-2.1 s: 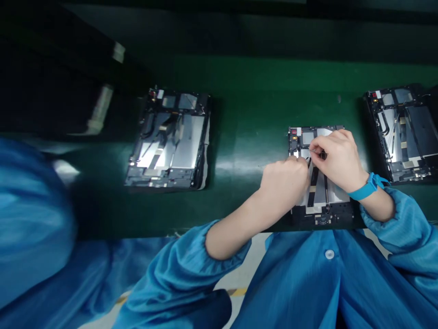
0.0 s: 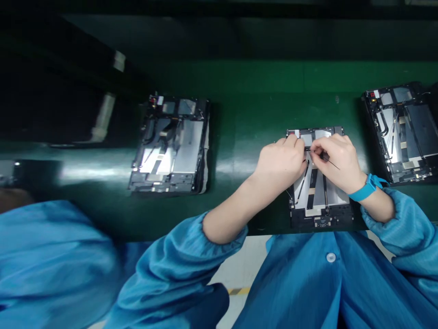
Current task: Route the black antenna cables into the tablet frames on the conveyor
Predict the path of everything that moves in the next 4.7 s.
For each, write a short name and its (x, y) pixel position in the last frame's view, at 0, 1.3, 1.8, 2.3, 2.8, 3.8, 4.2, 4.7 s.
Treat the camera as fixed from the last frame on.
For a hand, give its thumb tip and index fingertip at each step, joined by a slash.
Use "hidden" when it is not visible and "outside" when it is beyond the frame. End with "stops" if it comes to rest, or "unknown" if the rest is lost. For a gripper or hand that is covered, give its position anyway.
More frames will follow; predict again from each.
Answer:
thin black antenna cable: (315, 153) (313, 164) (315, 163) (315, 161) (324, 153) (339, 148) (339, 148) (339, 143)
left hand: (301, 157)/(300, 153) (293, 159)/(285, 152) (291, 158)/(286, 153) (288, 147)/(290, 154) (290, 148)/(292, 155) (330, 146)/(330, 152) (328, 146)/(331, 151) (337, 145)/(341, 148)
right hand: (316, 152)/(310, 154) (315, 163)/(312, 169) (318, 163)/(312, 167) (320, 164)/(312, 166) (332, 158)/(329, 154) (343, 147)/(348, 146) (344, 148)/(348, 148) (339, 142)/(353, 139)

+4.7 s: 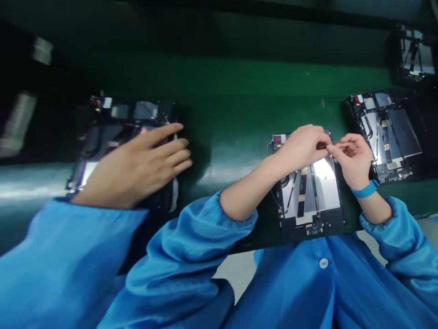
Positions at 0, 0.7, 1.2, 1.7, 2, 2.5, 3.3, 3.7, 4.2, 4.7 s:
left hand: (325, 149)/(329, 152) (316, 145)/(320, 151) (317, 144)/(323, 150) (316, 145)/(323, 149) (312, 137)/(317, 132) (269, 202)/(271, 206) (284, 204)/(276, 179) (281, 193)/(272, 178) (279, 190)/(271, 180) (279, 180)/(267, 173)
right hand: (327, 146)/(340, 142) (326, 150)/(331, 146) (328, 149)/(333, 145) (328, 149)/(333, 145) (327, 151)/(332, 143) (283, 206)/(276, 197) (281, 180)/(275, 187) (283, 175)/(273, 181) (282, 171)/(276, 180) (281, 161)/(273, 168)

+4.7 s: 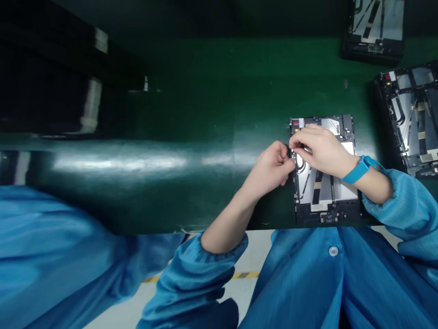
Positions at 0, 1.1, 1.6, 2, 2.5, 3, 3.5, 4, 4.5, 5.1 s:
open tablet frame: (324, 170) (324, 170) (307, 167) (160, 141) stops
open tablet frame: (376, 22) (376, 22) (376, 22) (376, 22) outside (363, 2) (327, 176) stops
thin black antenna cable: hidden hidden hidden hidden hidden hidden hidden hidden (317, 138) (317, 148)
left hand: (295, 165)/(284, 158) (300, 140)/(285, 136) (289, 151)/(284, 132) (160, 107)/(139, 92) (296, 48)/(291, 41) (302, 46)/(300, 41) (292, 215)/(285, 206) (304, 150)/(304, 155) (278, 164)/(278, 164) (296, 151)/(292, 146)
right hand: (299, 147)/(290, 153) (307, 134)/(296, 128) (320, 164)/(334, 129) (316, 165)/(310, 150) (315, 164)/(307, 154) (315, 163)/(306, 157) (337, 134)/(336, 114) (307, 116)/(313, 122) (322, 135)/(316, 141) (322, 153)/(316, 157)

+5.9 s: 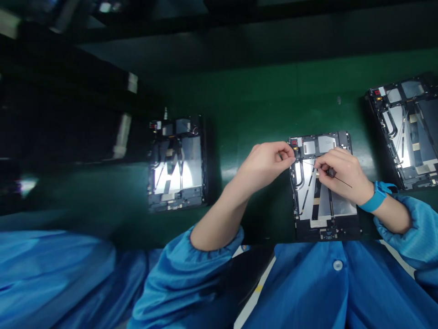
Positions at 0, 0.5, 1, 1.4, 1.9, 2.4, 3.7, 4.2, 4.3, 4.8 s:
thin black antenna cable: (317, 164) (321, 163) (329, 164) (330, 164) (328, 153) (342, 154) (345, 146) (342, 147) stops
left hand: (292, 161)/(292, 163) (291, 154)/(289, 165) (293, 154)/(295, 163) (292, 155)/(290, 163) (312, 174)/(308, 166) (315, 174)/(315, 175) (341, 150)/(343, 154) (333, 149)/(336, 153) stops
right hand: (323, 168)/(315, 173) (326, 165)/(321, 170) (337, 170)/(330, 169) (339, 170)/(333, 169) (338, 159)/(329, 154) (348, 155)/(349, 152) (346, 147)/(354, 144) (343, 152)/(347, 145) (343, 152)/(348, 145) (345, 153)/(350, 147)

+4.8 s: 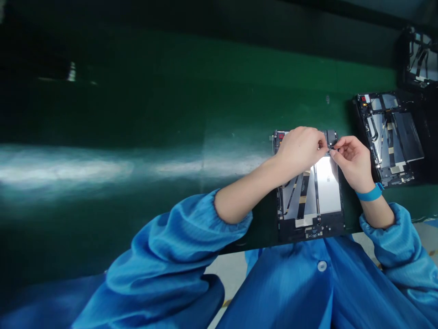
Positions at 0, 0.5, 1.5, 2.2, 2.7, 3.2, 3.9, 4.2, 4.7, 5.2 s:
left hand: (321, 148)/(322, 153) (275, 138)/(274, 140) (266, 167)/(265, 172) (277, 208)/(267, 200) (274, 203)/(264, 200) (274, 193)/(262, 193) (275, 195)/(261, 188) (274, 198)/(262, 191) (274, 185)/(261, 180) (272, 180)/(262, 175)
right hand: (331, 153)/(336, 148) (336, 153)/(343, 146) (271, 186)/(268, 183) (288, 193)/(278, 200) (271, 180)/(272, 187) (275, 178)/(271, 184) (274, 175)/(271, 183) (273, 175)/(271, 182) (278, 165)/(273, 171) (278, 163)/(273, 168)

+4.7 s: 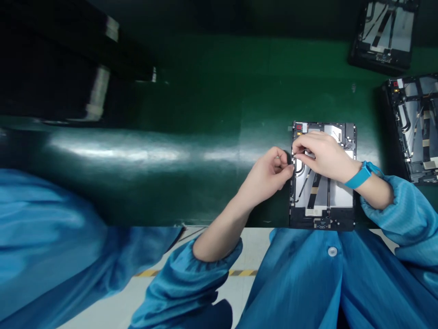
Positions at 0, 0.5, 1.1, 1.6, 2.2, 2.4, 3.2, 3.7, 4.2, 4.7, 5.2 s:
open tablet frame: (322, 175) (322, 175) (322, 175) (322, 175) (322, 175) (322, 175) (263, 122) (203, 69) stops
open tablet frame: (385, 33) (385, 33) (385, 33) (385, 33) (385, 33) (385, 33) (385, 33) outside outside (327, 177) (329, 177)
left hand: (295, 171)/(285, 165) (294, 167)/(286, 161) (296, 166)/(286, 159) (292, 168)/(288, 156) (298, 149)/(287, 140) (302, 144)/(289, 139) unknown
right hand: (300, 153)/(296, 157) (300, 150)/(295, 155) (299, 149)/(295, 155) (299, 147)/(294, 153) (307, 141)/(298, 139) (309, 140)/(298, 136) (320, 164)/(316, 141) (309, 165)/(306, 143) (312, 162)/(308, 143) (341, 136)/(340, 124) (319, 123)/(320, 127)

